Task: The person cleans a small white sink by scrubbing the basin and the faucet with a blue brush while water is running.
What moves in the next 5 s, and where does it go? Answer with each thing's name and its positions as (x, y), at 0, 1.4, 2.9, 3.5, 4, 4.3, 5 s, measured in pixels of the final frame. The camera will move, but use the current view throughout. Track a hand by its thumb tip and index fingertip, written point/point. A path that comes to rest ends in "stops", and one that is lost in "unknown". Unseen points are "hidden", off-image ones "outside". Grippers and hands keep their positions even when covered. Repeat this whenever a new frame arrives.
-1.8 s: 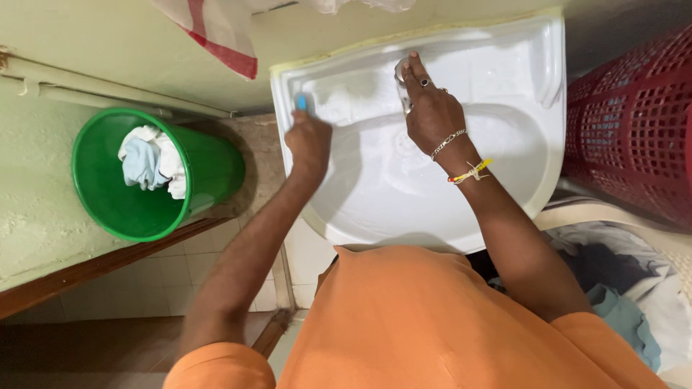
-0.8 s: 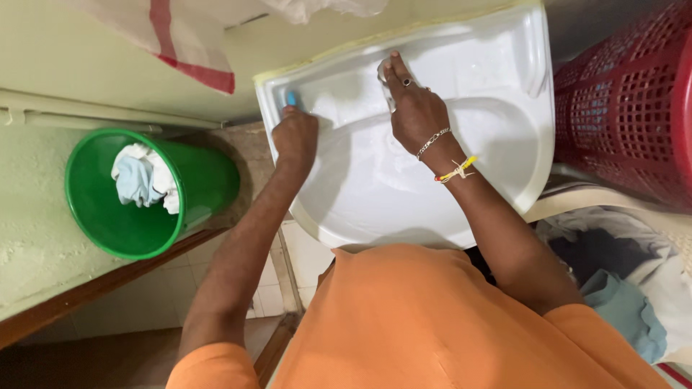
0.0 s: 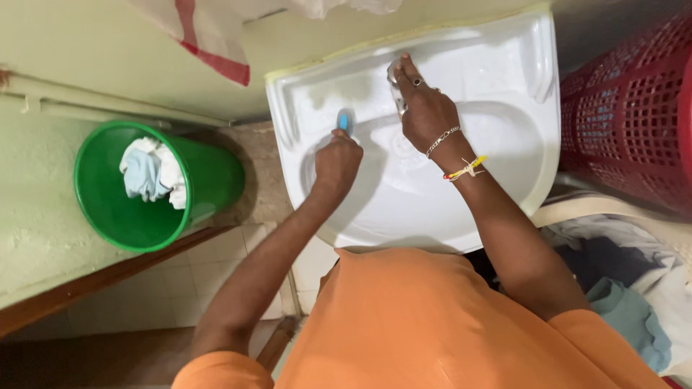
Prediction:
blue scrub brush: (344, 123) (369, 102) (495, 122) (455, 114) (404, 130) (375, 139) (312, 158)
left hand: (333, 131)/(327, 119) (357, 120)/(352, 108) (394, 114)/(402, 81) (390, 100)/(409, 71) (394, 97)/(406, 75) (386, 99)/(404, 71) (399, 106)/(400, 81)
right hand: (416, 109)/(399, 67) (417, 113)/(390, 71) (470, 130)/(462, 132) (429, 125)/(431, 132) (344, 158)/(343, 160) (314, 200)/(323, 207) (328, 180)/(330, 179)

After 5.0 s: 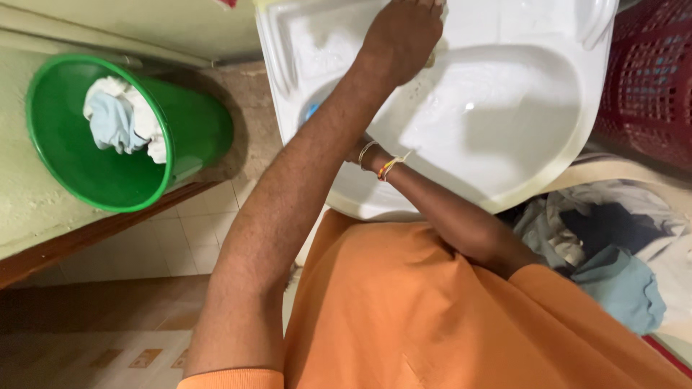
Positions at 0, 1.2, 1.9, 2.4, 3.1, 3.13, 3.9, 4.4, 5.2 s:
blue scrub brush: (313, 111) (414, 165) (395, 134) (451, 98) (519, 108) (533, 101) (538, 71) (468, 66) (303, 112)
left hand: (420, 51)/(425, 18) (406, 45)/outside (407, 43)/outside (413, 49)/(432, 1) (409, 48)/(433, 2) (409, 47)/(434, 1) (407, 43)/(434, 3) (403, 39)/(433, 6) (409, 38)/outside
right hand: (329, 137)/(331, 136) (431, 175)/(431, 174) (412, 139)/(410, 142) (462, 113)/(462, 118) (516, 109)/(523, 122) (528, 104)/(536, 120) (526, 78)/(535, 83) (448, 72)/(445, 81) (314, 146)/(323, 149)

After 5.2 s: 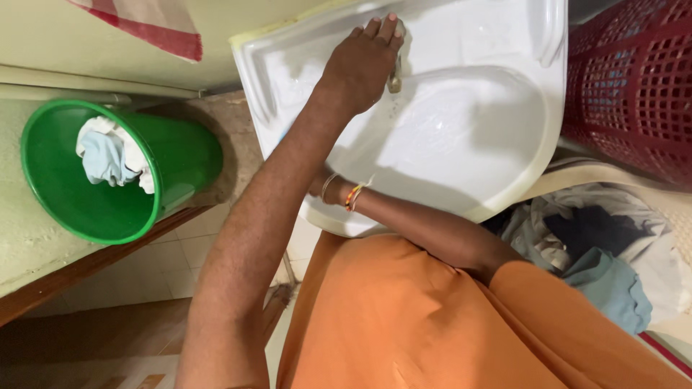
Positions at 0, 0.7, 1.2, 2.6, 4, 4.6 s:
blue scrub brush: (283, 137) (408, 100) (456, 121) (389, 189) (403, 179) (406, 106)
left hand: (374, 67)/(395, 31) (371, 70)/(389, 31) (373, 76)/(390, 31) (371, 60)/(373, 65) (382, 76)/(385, 26) (380, 66)/(387, 33)
right hand: (296, 168)/(305, 171) (417, 117)/(416, 116) (456, 132)/(455, 135) (391, 191)/(403, 188) (407, 175)/(412, 173) (418, 118)/(419, 120)

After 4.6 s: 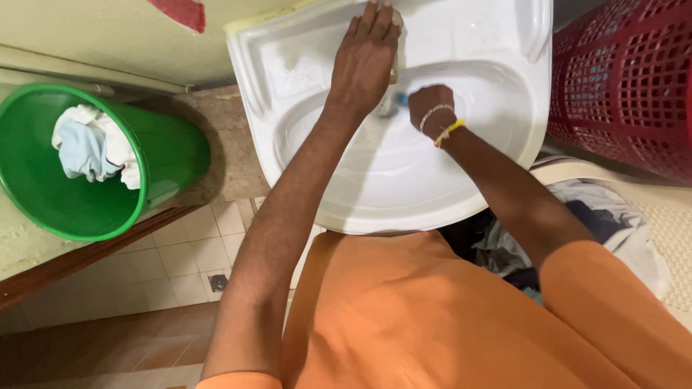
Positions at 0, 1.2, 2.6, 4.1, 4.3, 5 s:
blue scrub brush: (402, 99) hidden (413, 22) (431, 42) (420, 13) (488, 1)
left hand: (381, 55)/(390, 21) (378, 55)/(391, 16) (387, 68)/(396, 21) (386, 71)/(389, 22) (389, 73)/(392, 23) (386, 67)/(391, 23)
right hand: (414, 111)/(415, 113) (380, 101)/(385, 103) (418, 60)/(421, 67) (449, 65)/(452, 64) (453, 23)/(453, 18) (508, 17)/(508, 1)

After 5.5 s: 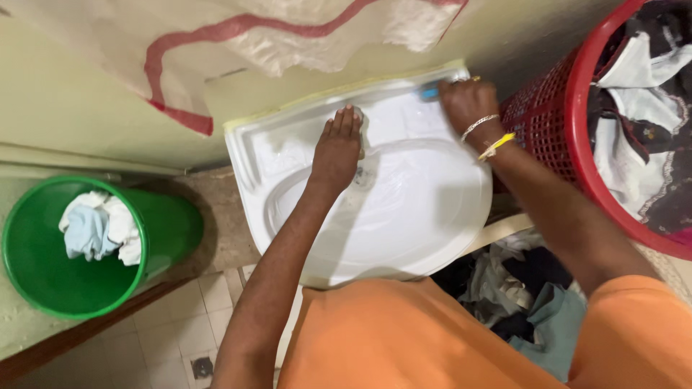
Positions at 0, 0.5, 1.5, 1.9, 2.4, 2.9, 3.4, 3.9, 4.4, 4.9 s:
blue scrub brush: (431, 93) (435, 102) (371, 125) (367, 116) (390, 155) (329, 154) (350, 139) (338, 129) (349, 150) (335, 137)
left hand: (352, 149)/(353, 115) (355, 149)/(354, 116) (334, 145)/(355, 115) (335, 146)/(353, 114) (368, 185)/(369, 183) (330, 173)/(334, 179) (345, 145)/(343, 154) (340, 142)/(340, 157) (346, 159)/(346, 173) (336, 145)/(338, 163)
right hand: (451, 96)/(451, 93) (441, 121)/(443, 122) (376, 136)/(384, 149) (372, 134)/(378, 140) (396, 181)/(399, 164) (376, 162)/(376, 136) (363, 129)/(356, 107) (346, 127)/(353, 106) (348, 128)/(353, 112) (343, 129)/(350, 116)

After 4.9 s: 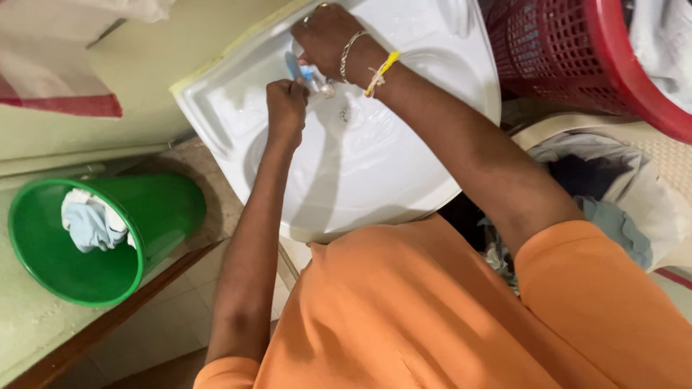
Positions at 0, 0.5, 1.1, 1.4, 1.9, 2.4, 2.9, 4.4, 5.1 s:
blue scrub brush: (297, 70) (296, 81) (281, 101) (336, 128) (338, 62) (339, 51) (352, 73) hidden (421, 63)
left hand: (301, 80)/(308, 101) (295, 94)/(303, 114) (282, 123)/(279, 128) (329, 157)/(321, 139) (299, 85)/(304, 41) (296, 75)/(314, 36) (319, 51)/(301, 37) (298, 75)/(311, 39) (301, 79)/(312, 39)
right hand: (303, 59)/(308, 41) (287, 54)/(292, 37) (424, 132)/(417, 130) (346, 154)/(341, 161) (354, 70)/(357, 82) (346, 72)/(353, 87) (366, 93)/(371, 104) (308, 142)/(315, 142) (394, 74)/(395, 84)

